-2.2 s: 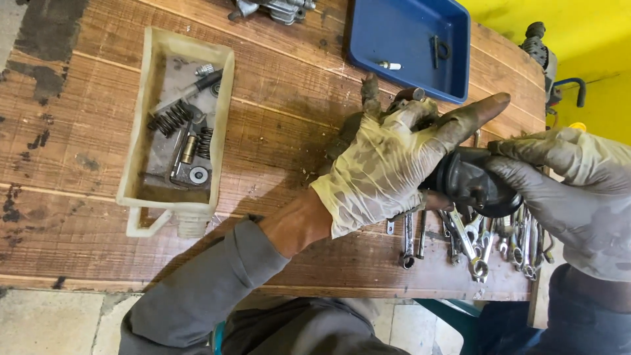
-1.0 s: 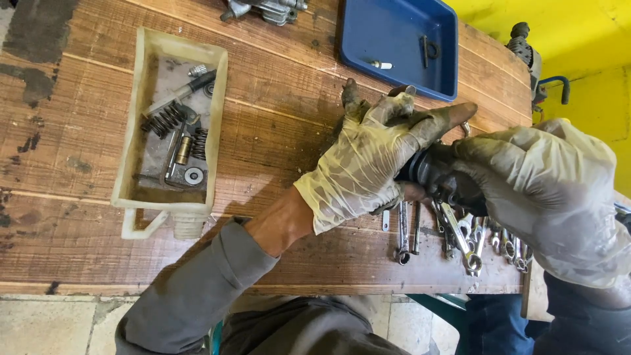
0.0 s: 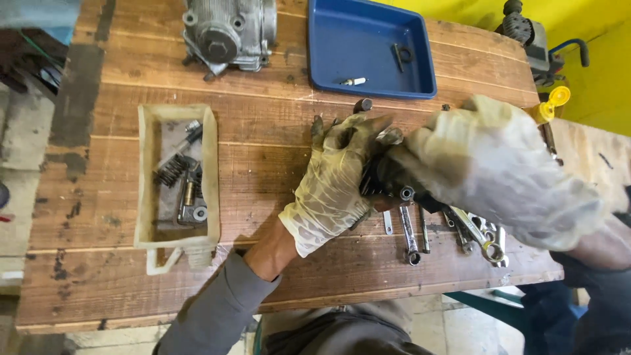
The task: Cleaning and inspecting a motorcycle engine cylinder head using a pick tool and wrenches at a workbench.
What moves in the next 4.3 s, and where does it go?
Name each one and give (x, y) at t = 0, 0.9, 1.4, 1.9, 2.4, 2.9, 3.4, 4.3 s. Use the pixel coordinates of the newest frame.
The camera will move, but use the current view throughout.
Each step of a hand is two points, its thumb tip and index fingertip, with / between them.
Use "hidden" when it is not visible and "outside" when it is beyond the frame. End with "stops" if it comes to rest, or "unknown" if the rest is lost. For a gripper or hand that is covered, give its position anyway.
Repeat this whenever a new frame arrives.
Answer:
dark cylinder head with intake pipe: (380, 173) (381, 171) (385, 175) (383, 177) (382, 175) (376, 177) (366, 174) (369, 174)
left hand: (398, 204)/(387, 117) (381, 132)/(392, 126) (392, 139)/(394, 126) (396, 186)/(398, 124) (389, 139)/(387, 129) (396, 158)/(380, 131) (365, 203)/(386, 126) (373, 194)/(387, 133)
right hand: (409, 161)/(434, 161) (392, 155)/(418, 155) (431, 147)/(413, 135) (379, 160)/(403, 147) (401, 165)/(408, 148) (406, 161)/(412, 146) (414, 145)/(428, 136) (393, 152)/(413, 141)

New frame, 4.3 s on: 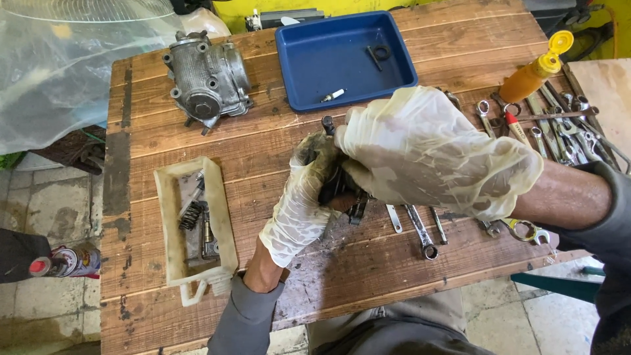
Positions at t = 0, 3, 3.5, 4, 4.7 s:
left hand: (353, 197)/(338, 140) (357, 192)/(344, 140) (355, 169)/(348, 141) (337, 150)/(341, 146) (358, 191)/(350, 141)
right hand: (342, 157)/(359, 142) (383, 135)/(366, 126) (399, 130)/(397, 123) (394, 131)/(395, 125) (370, 146)/(373, 150)

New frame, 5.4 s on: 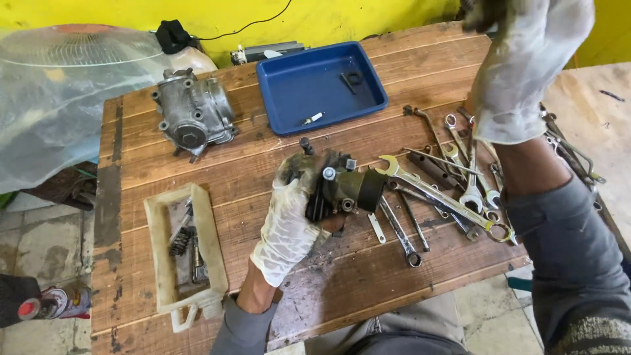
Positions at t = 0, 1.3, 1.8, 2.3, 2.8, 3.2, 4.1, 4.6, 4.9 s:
long dark bolt: (348, 83) hidden hidden (398, 177) (400, 184) hidden hidden hidden hidden
left hand: (352, 215)/(327, 153) (342, 210)/(326, 158) (338, 205)/(322, 159) (329, 199)/(322, 161) (327, 201)/(321, 164) (353, 211)/(324, 157) (350, 213)/(327, 163) (354, 209)/(326, 160) (357, 208)/(323, 156)
right hand: outside (347, 78)/(344, 71) (374, 82)/(368, 77) (398, 164)/(399, 147) (399, 166)/(399, 158) (372, 210)/(375, 204) (346, 208)/(350, 192) (330, 211)/(343, 192) (350, 196)/(345, 192)

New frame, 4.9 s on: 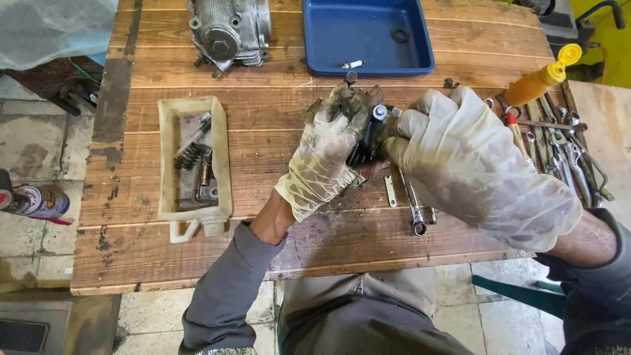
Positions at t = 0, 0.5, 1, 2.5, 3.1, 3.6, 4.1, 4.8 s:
left hand: (389, 162)/(375, 94) (390, 161)/(376, 98) (377, 152)/(375, 98) (380, 159)/(375, 92) (385, 163)/(378, 93) (372, 165)/(380, 93) (376, 161)/(382, 93) (382, 157)/(384, 92)
right hand: (405, 137)/(398, 134) (388, 155)/(393, 134) (374, 169)/(389, 131) (368, 164)/(387, 143) (389, 158)/(385, 143) (373, 162)/(387, 140) (375, 161)/(386, 137) (373, 165)/(381, 138)

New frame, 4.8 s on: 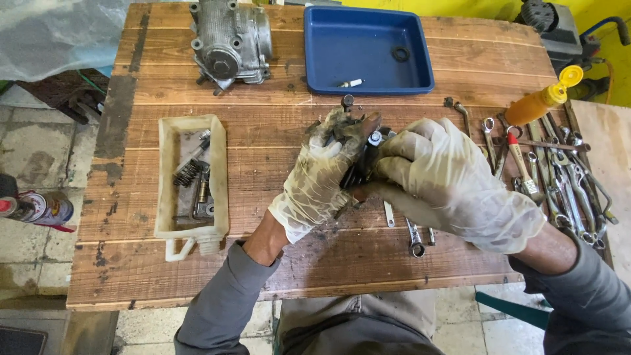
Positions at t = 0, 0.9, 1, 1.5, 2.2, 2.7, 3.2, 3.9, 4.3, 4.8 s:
right hand: (365, 190)/(373, 164) (374, 180)/(377, 165) (371, 176)/(377, 166) (375, 182)/(372, 167) (382, 176)/(379, 169) (376, 171)/(381, 173) stops

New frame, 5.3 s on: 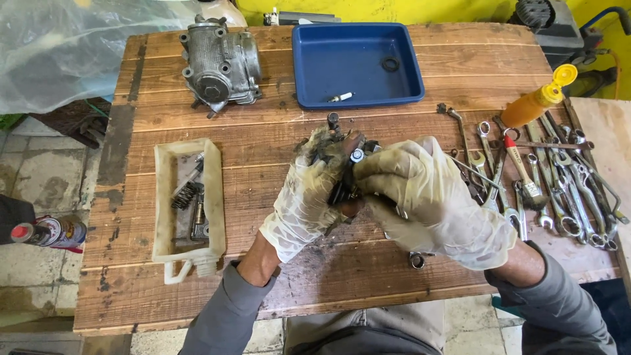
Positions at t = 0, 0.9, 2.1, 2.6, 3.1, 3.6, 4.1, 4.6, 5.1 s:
dark cylinder head with intake pipe: (345, 175) (347, 174) (350, 171) (351, 178) (403, 200) (399, 213) (363, 218) (357, 185) (355, 180)
left hand: (362, 197)/(354, 139) (364, 194)/(355, 139) (363, 191)/(356, 138) (361, 216)/(316, 150) (381, 232)/(397, 181) (376, 254)/(386, 194) (340, 253)/(345, 211) (336, 217)/(339, 169) (348, 222)/(326, 176)
right hand: (365, 192)/(361, 192) (366, 189)/(364, 189) (368, 192)/(365, 185) (371, 207)/(383, 139) (415, 265)/(442, 197) (373, 296)/(423, 247) (347, 294)/(395, 251) (344, 249)/(387, 210) (388, 276)/(403, 232)

